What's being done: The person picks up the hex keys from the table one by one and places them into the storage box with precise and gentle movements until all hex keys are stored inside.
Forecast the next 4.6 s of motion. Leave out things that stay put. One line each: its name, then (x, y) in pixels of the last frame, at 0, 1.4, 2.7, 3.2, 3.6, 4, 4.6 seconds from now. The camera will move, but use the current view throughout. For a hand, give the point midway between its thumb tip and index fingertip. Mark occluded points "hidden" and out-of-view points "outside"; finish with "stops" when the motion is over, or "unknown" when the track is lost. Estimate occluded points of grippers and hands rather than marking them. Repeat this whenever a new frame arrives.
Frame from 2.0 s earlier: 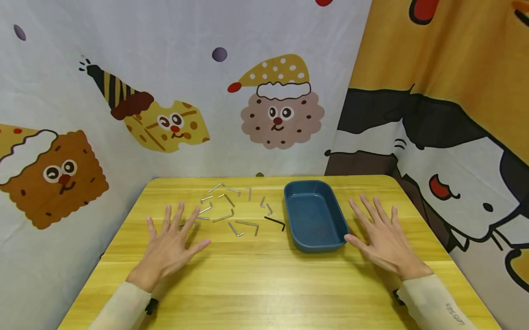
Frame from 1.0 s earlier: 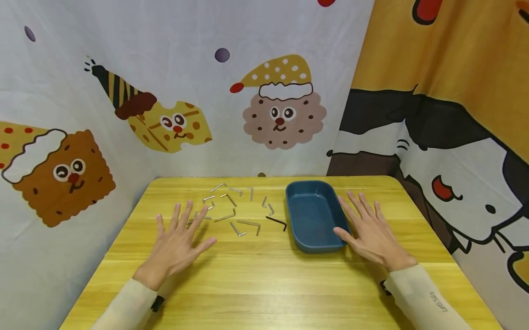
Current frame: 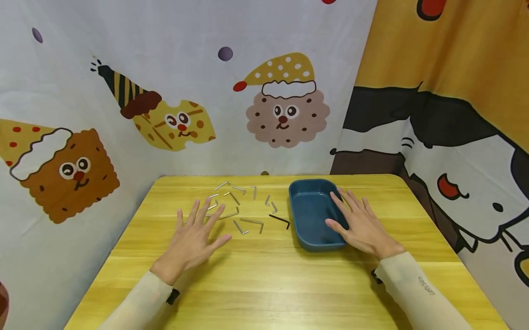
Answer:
left hand: (227, 221) (256, 223) (258, 225) (255, 225) (253, 223) stops

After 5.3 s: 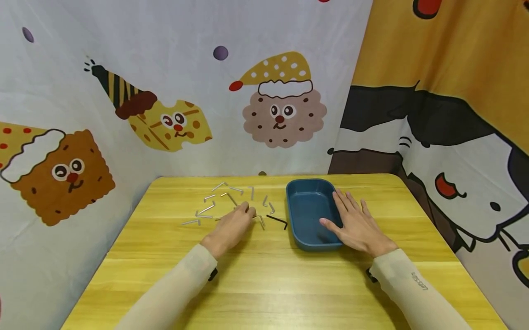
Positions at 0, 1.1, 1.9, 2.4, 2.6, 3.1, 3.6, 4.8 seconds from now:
long brassy metal hex key: (256, 217) (276, 207) (294, 201) (307, 197) (311, 197) (315, 205) (319, 213) (309, 212)
left hand: (252, 221) (274, 209) (291, 203) (301, 200) (306, 200) (315, 207) (320, 207) (273, 215)

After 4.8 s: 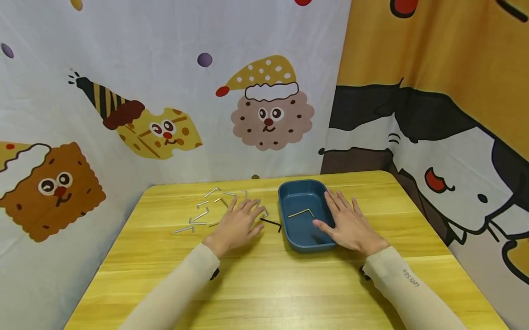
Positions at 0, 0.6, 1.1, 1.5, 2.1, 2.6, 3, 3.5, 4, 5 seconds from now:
black hex key: (272, 223) (274, 224) (276, 225) (272, 229) (272, 216) (278, 202) (286, 198) (298, 196) (307, 196) (309, 207)
left hand: (266, 218) (277, 229) (275, 230) (266, 226) (261, 215) (270, 203) (279, 199) (293, 198) (302, 198) (308, 202)

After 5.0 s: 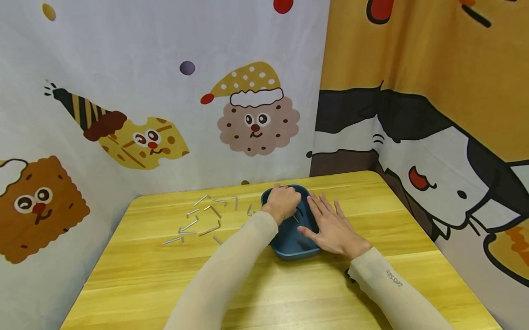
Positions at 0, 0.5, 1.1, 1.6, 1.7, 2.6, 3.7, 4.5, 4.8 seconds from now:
left hand: (298, 205) (299, 202) (273, 200) (246, 216) (243, 222) (219, 247) (219, 246) (216, 243) (218, 238)

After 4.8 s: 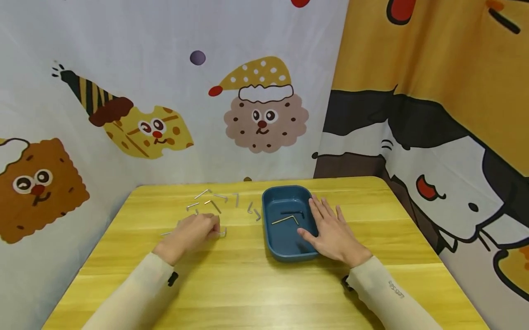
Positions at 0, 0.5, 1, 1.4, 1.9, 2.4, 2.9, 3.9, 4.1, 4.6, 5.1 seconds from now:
silver hex key: (221, 235) (230, 221) (251, 212) (263, 211) (279, 214) (288, 216) (297, 225) (292, 236) stops
left hand: (218, 234) (226, 223) (247, 213) (261, 212) (276, 214) (286, 214) (296, 224) (270, 212) (260, 208) (246, 208) (219, 218)

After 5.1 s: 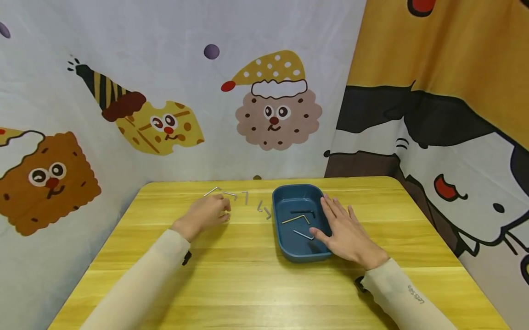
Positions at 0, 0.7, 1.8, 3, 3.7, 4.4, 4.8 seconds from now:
silver hex key: hidden (227, 218) (226, 219) (225, 218) (228, 212) (235, 209) (241, 206)
left hand: (230, 216) (225, 221) (223, 220) (220, 216) (228, 214) (236, 212) (242, 210)

